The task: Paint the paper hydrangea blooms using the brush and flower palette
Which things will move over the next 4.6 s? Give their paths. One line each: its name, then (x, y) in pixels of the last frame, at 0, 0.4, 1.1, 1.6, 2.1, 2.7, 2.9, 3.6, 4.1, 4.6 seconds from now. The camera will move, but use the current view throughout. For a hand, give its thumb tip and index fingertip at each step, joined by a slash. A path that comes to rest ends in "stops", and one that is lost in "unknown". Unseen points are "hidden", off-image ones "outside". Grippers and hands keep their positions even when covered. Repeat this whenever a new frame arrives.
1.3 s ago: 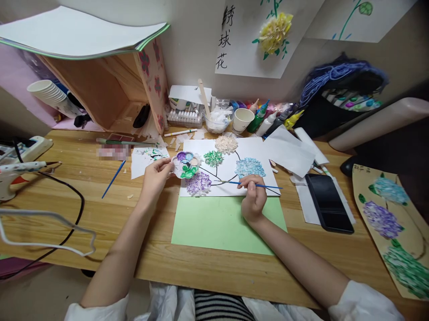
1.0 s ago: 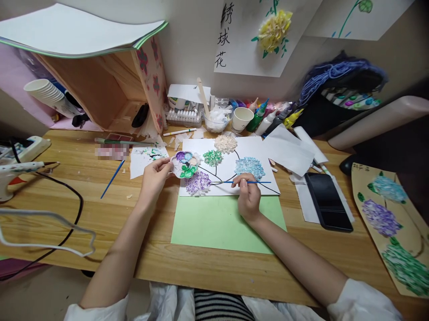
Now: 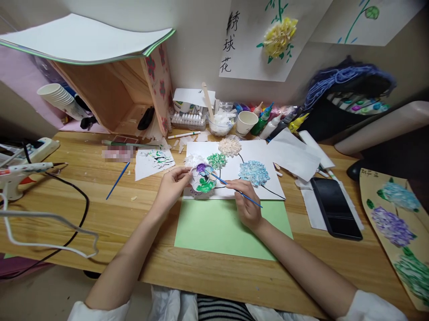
flower-shaped paint palette: (203, 178) (204, 179) (190, 168) (191, 168) (192, 168) (205, 180) (206, 180) (192, 170) (192, 170) (198, 173)
blue paintbrush: (235, 189) (236, 189) (246, 193) (248, 193) (248, 192) (236, 190) (238, 191) (246, 195) (243, 193) (253, 196)
left hand: (198, 172)/(195, 171) (198, 173)/(196, 172) (182, 165)/(179, 163) (182, 166)/(179, 163) (183, 166)/(181, 164) (199, 174)/(197, 172) (199, 174)/(197, 172) (183, 167)/(181, 164) (184, 167)/(182, 165) (190, 169)/(187, 168)
right hand: (237, 193)/(226, 188) (236, 192)/(226, 187) (249, 192)/(240, 199) (252, 191)/(242, 198) (252, 189)/(242, 196) (236, 194)/(227, 190) (237, 193)/(227, 190) (250, 194)/(241, 201) (248, 192)/(240, 200) (255, 198)/(244, 198)

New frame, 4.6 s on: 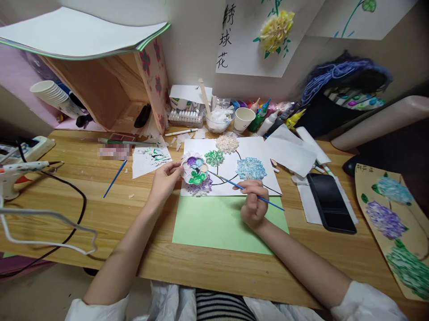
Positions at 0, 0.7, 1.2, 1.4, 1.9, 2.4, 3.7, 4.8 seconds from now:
flower-shaped paint palette: (195, 170) (199, 174) (187, 165) (187, 164) (188, 165) (188, 166) (191, 167) (194, 169)
blue paintbrush: (249, 192) (247, 192) (239, 195) (242, 194) (245, 195) (238, 191) (243, 197) (245, 195)
left hand: (187, 166)/(184, 165) (192, 168)/(189, 167) (179, 163)/(176, 161) (179, 163)/(176, 161) (179, 163)/(176, 161) (180, 164)/(177, 161) (182, 165)/(180, 163) (186, 167)/(184, 164)
right hand: (251, 194)/(241, 194) (249, 194)/(239, 194) (242, 193)/(233, 198) (246, 192)/(236, 199) (245, 192)/(236, 198) (239, 191)/(232, 196) (244, 196)/(236, 200) (245, 194)/(236, 198)

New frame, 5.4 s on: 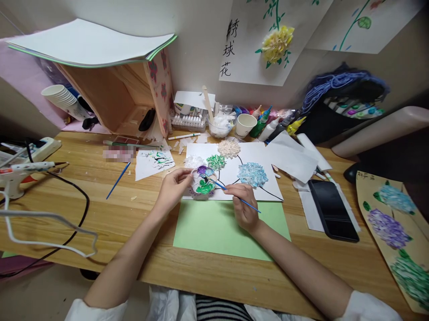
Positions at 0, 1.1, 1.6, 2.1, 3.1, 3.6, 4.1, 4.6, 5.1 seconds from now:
flower-shaped paint palette: (204, 179) (189, 167) (189, 167) (190, 167) (192, 169) (202, 177) (199, 175) (190, 168) (190, 168)
blue paintbrush: (235, 195) (243, 186) (245, 187) (241, 188) (247, 190) (233, 190) (249, 185) (244, 192) (245, 192)
left hand: (198, 174)/(196, 172) (180, 165)/(178, 162) (181, 165)/(178, 162) (182, 165)/(179, 163) (184, 166)/(182, 164) (195, 171)/(192, 169) (193, 170)/(190, 167) (182, 165)/(179, 163) (183, 165)/(180, 163)
right hand: (236, 199)/(226, 194) (249, 183)/(239, 189) (252, 183)/(241, 189) (246, 184)/(236, 190) (253, 188)/(242, 193) (234, 194)/(224, 188) (255, 186)/(244, 184) (249, 190)/(240, 196) (249, 190)/(240, 196)

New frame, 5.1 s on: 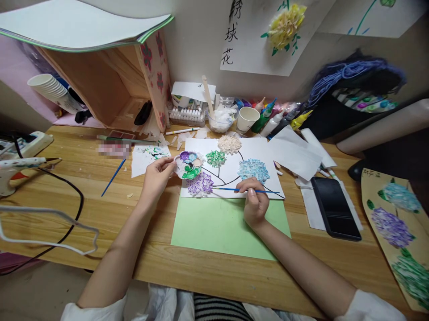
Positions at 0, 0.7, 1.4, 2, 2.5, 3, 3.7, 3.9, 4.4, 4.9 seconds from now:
flower-shaped paint palette: (188, 165) (182, 164) (193, 174) (174, 161) (178, 161) (180, 162) stops
blue paintbrush: (245, 190) (245, 187) (221, 193) (230, 217) (224, 216) (224, 219) (222, 216) (222, 216) stops
left hand: (180, 161)/(177, 159) (172, 161)/(172, 159) (186, 169)/(184, 166) (162, 158)/(163, 156) (166, 161)/(169, 158) (168, 161)/(171, 158) stops
right hand: (250, 188)/(240, 195) (250, 187)/(238, 187) (223, 195)/(211, 188) (232, 216)/(222, 221) (222, 214)/(213, 219) (223, 216)/(212, 222) (220, 214)/(210, 220) (220, 213)/(210, 218) (225, 213)/(214, 220) (225, 214)/(216, 220)

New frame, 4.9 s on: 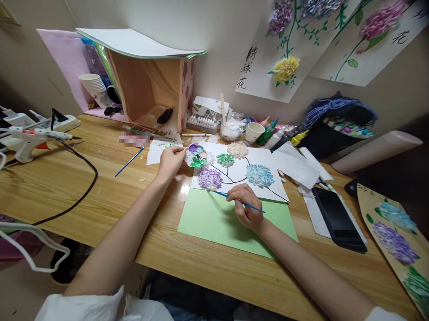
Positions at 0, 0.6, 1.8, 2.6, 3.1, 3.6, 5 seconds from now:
flower-shaped paint palette: (196, 156) (208, 163) (194, 154) (195, 154) (195, 155) (199, 156) (212, 167)
blue paintbrush: (237, 201) (238, 181) (239, 197) (247, 197) (248, 202) (249, 194) (239, 181)
left hand: (187, 152)/(188, 151) (200, 157)/(200, 156) (185, 152)/(185, 150) (186, 152)/(187, 152) (187, 153)/(187, 152) (191, 152)/(191, 151) (207, 160)/(206, 159)
right hand: (237, 199)/(228, 203) (241, 187)/(232, 179) (242, 196)/(233, 201) (251, 196)/(242, 202) (247, 199)/(240, 204) (253, 198)/(243, 196) (242, 186)/(232, 180)

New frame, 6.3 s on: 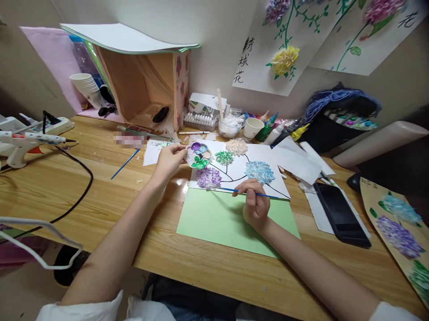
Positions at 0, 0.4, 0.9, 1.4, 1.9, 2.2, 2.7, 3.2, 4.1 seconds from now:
flower-shaped paint palette: (198, 155) (200, 157) (209, 166) (209, 168) (210, 167) (209, 167) (197, 156) stops
blue paintbrush: (243, 192) (251, 190) (238, 179) (238, 178) (242, 180) (245, 182) (246, 199) stops
left hand: (190, 150)/(190, 149) (193, 151)/(192, 150) (204, 158)/(202, 157) (205, 159)/(203, 159) (204, 159)/(203, 159) (205, 159)/(203, 158) (189, 150)/(189, 149) stops
right hand: (250, 190)/(239, 194) (258, 191)/(246, 192) (242, 183)/(231, 179) (241, 183)/(230, 178) (244, 184)/(234, 179) (247, 184)/(236, 179) (247, 199)/(240, 205) (248, 196)/(241, 202) (250, 194)/(243, 201)

